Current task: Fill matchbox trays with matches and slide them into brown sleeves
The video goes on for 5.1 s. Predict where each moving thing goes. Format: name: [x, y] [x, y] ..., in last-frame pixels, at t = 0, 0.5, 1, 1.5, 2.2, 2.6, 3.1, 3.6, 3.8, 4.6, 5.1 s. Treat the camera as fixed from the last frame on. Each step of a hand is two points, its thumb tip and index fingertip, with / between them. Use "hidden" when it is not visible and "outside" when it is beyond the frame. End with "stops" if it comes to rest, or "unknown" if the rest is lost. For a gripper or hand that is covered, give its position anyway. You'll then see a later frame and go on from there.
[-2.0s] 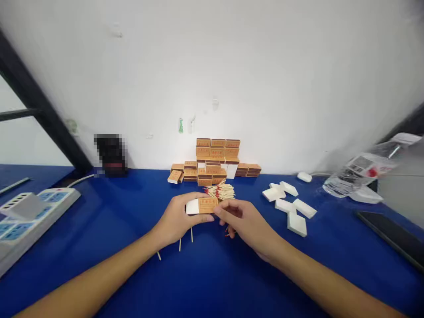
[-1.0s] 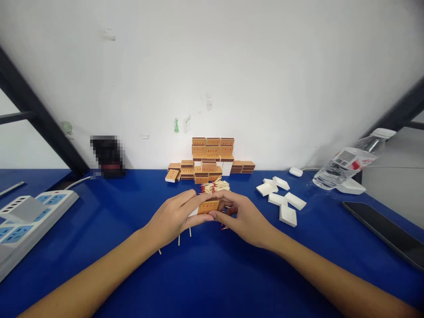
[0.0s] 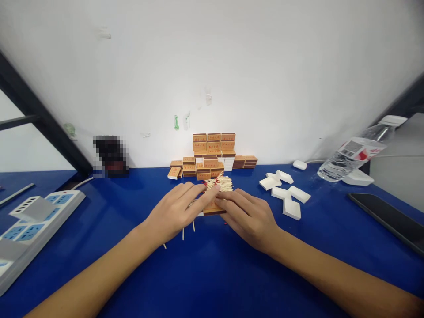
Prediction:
brown matchbox sleeve: [213, 208] [217, 199] [217, 198] [237, 179] [241, 155] stops
white matchbox tray: [201, 214] [199, 203] [199, 200] [200, 196] [199, 199] [205, 203] [224, 178] [222, 174] [225, 170] [260, 173] [265, 175]
left hand: [198, 200]/[219, 187] [197, 210]/[205, 180] [206, 209]/[204, 193] [202, 205]/[200, 193] [202, 208]/[200, 193] [207, 213]/[208, 195] [208, 207]/[206, 188] [206, 205]/[204, 190] [206, 204]/[204, 191] [202, 201]/[202, 193] [200, 199]/[201, 193]
right hand: [225, 205]/[213, 207] [227, 201]/[218, 202] [221, 204]/[214, 191] [236, 187]/[233, 175] [240, 157]/[241, 153] [207, 197]/[215, 207] [224, 174]/[227, 181] [227, 175]/[227, 174] [230, 172]/[228, 169] [264, 168]/[264, 172] [251, 179]/[252, 178]

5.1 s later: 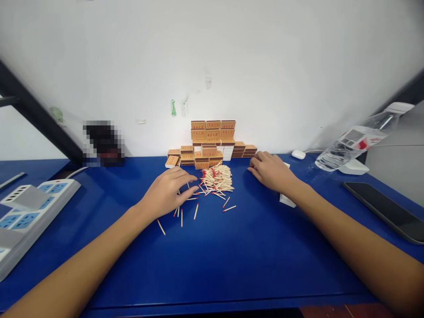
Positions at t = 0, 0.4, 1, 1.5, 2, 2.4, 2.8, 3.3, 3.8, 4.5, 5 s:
left hand: [198, 188]/[199, 182] [193, 191]/[186, 191] [194, 192]/[186, 192] [193, 198]/[189, 194] [192, 195]/[189, 197] [200, 195]/[196, 196] [201, 197]/[197, 199] [205, 180]/[203, 187] [211, 184]/[211, 191] [169, 206]/[168, 210] [184, 213]/[183, 215]
right hand: [249, 168]/[250, 168] [234, 194]/[234, 193] [230, 194]/[232, 198] [211, 195]/[207, 193] [210, 188]/[211, 188] [207, 196]/[207, 196] [210, 193]/[209, 193] [210, 185]/[210, 186] [208, 186]/[211, 188] [199, 209]/[203, 213] [204, 207]/[207, 210]

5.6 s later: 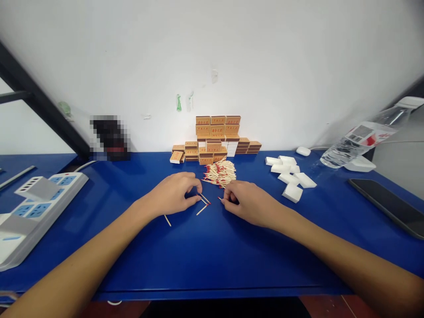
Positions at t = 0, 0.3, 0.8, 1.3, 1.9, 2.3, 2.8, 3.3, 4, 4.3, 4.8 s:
red-tipped matchstick: [221, 200] [220, 192] [222, 187] hidden hidden hidden hidden hidden hidden hidden hidden
left hand: [198, 197]/[200, 195] [198, 199]/[199, 199] [204, 192]/[201, 195] [207, 182]/[206, 182] [204, 211]/[200, 207] [205, 200]/[203, 200] [211, 199]/[202, 206] [177, 187]/[175, 187] [193, 184]/[189, 188] [215, 179]/[210, 186] [206, 181]/[207, 181]
right hand: [224, 199]/[228, 204] [224, 194]/[229, 197] [226, 190]/[231, 194] [221, 187]/[224, 190] [220, 189]/[221, 191] [217, 194]/[215, 197] [222, 186]/[222, 190] [213, 198]/[214, 199] [223, 182]/[224, 185] [212, 184]/[211, 183] [215, 187]/[217, 189]

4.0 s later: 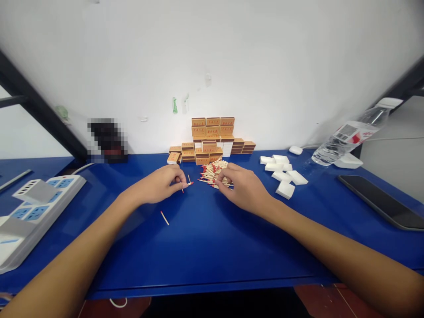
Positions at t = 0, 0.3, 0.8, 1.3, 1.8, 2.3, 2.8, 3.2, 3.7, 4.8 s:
pile of red-tipped matches: [214, 171] [214, 171] [214, 171] [214, 171] [214, 171] [214, 171] [214, 171] [214, 171] [222, 175] [225, 169]
red-tipped matchstick: [165, 218] [165, 218] [165, 218] [165, 218] [165, 218] [165, 218] [166, 218] [183, 219] hidden hidden
left hand: [190, 184]/[186, 187] [210, 177]/[206, 185] [202, 180]/[203, 180] [181, 175]/[189, 182] [185, 188]/[182, 189] [207, 191]/[207, 198] [161, 217]/[167, 212] [184, 222]/[180, 220] [216, 189]/[212, 186] [203, 164]/[206, 164]
right hand: [219, 181]/[220, 184] [207, 182]/[206, 182] [210, 185]/[213, 188] [223, 186]/[223, 186] [222, 193]/[223, 192] [225, 182]/[226, 185] [209, 192]/[212, 194] [224, 182]/[226, 185] [231, 169]/[234, 172] [226, 169]/[227, 172]

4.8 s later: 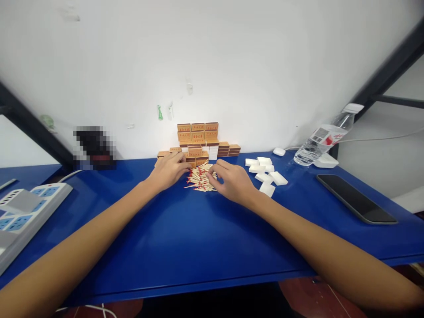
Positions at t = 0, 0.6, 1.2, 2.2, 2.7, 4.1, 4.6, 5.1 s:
brown matchbox sleeve: hidden hidden hidden [180, 177] [196, 181] [220, 159] [233, 145] [232, 144]
white matchbox tray: hidden hidden hidden hidden [187, 182] [184, 185] [177, 181] [164, 172]
left hand: [189, 170]/[192, 169] [191, 168]/[191, 168] [199, 160]/[198, 164] [181, 163]/[180, 171] [193, 182]/[190, 180] [193, 191]/[190, 180] [185, 186]/[182, 174] [172, 175]/[168, 166]
right hand: [209, 174]/[211, 177] [216, 169]/[216, 172] [222, 163]/[222, 167] [200, 186]/[202, 175] [198, 183]/[201, 180] [225, 158]/[227, 164] [238, 142]/[241, 145] [176, 214]/[172, 209]

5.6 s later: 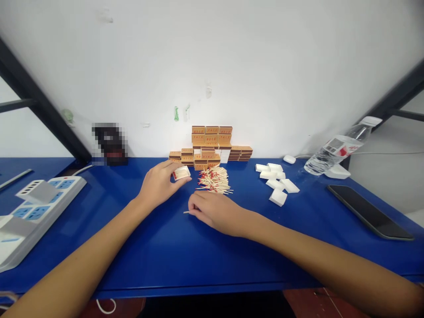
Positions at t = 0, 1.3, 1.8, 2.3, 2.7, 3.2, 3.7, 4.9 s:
white matchbox tray: [182, 174] [210, 194] [219, 173] [219, 173] [222, 170] [253, 162] [275, 166] [276, 165]
left hand: [189, 178]/[186, 167] [216, 208]/[213, 189] [215, 201]/[213, 186] [217, 202]/[219, 198] [216, 201]/[218, 199] [211, 195]/[205, 193] [210, 194]/[208, 193] [176, 168]/[172, 162]
right hand: [193, 213]/[194, 215] [211, 192]/[211, 196] [219, 174]/[221, 176] [220, 177]/[222, 176] [225, 174]/[223, 171] [254, 162]/[259, 163] [279, 162]/[284, 167] [251, 185]/[257, 186]

